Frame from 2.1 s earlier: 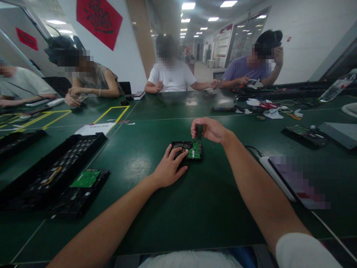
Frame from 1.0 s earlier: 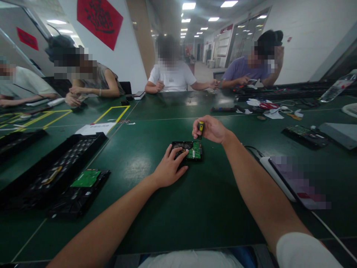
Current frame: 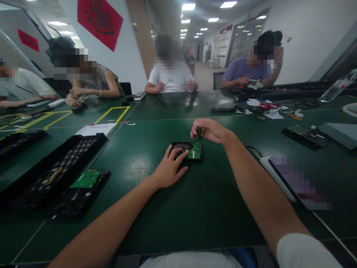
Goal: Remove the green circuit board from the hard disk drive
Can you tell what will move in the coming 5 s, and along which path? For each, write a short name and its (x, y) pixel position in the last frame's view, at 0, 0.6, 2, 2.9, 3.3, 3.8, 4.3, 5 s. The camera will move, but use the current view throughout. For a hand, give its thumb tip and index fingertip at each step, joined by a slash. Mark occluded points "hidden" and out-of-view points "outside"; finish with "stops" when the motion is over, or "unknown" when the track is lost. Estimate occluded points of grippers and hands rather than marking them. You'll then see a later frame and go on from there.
yellow and black screwdriver: (200, 133) (200, 131) (197, 133) (208, 135) (208, 135) (207, 135) (204, 135) (209, 134)
right hand: (194, 123)/(196, 129) (197, 120)/(196, 130) (192, 116)/(192, 123) (204, 139)/(209, 124) (204, 141)/(211, 122) (205, 141)/(211, 121) (202, 141)/(206, 122) (204, 140)/(213, 121)

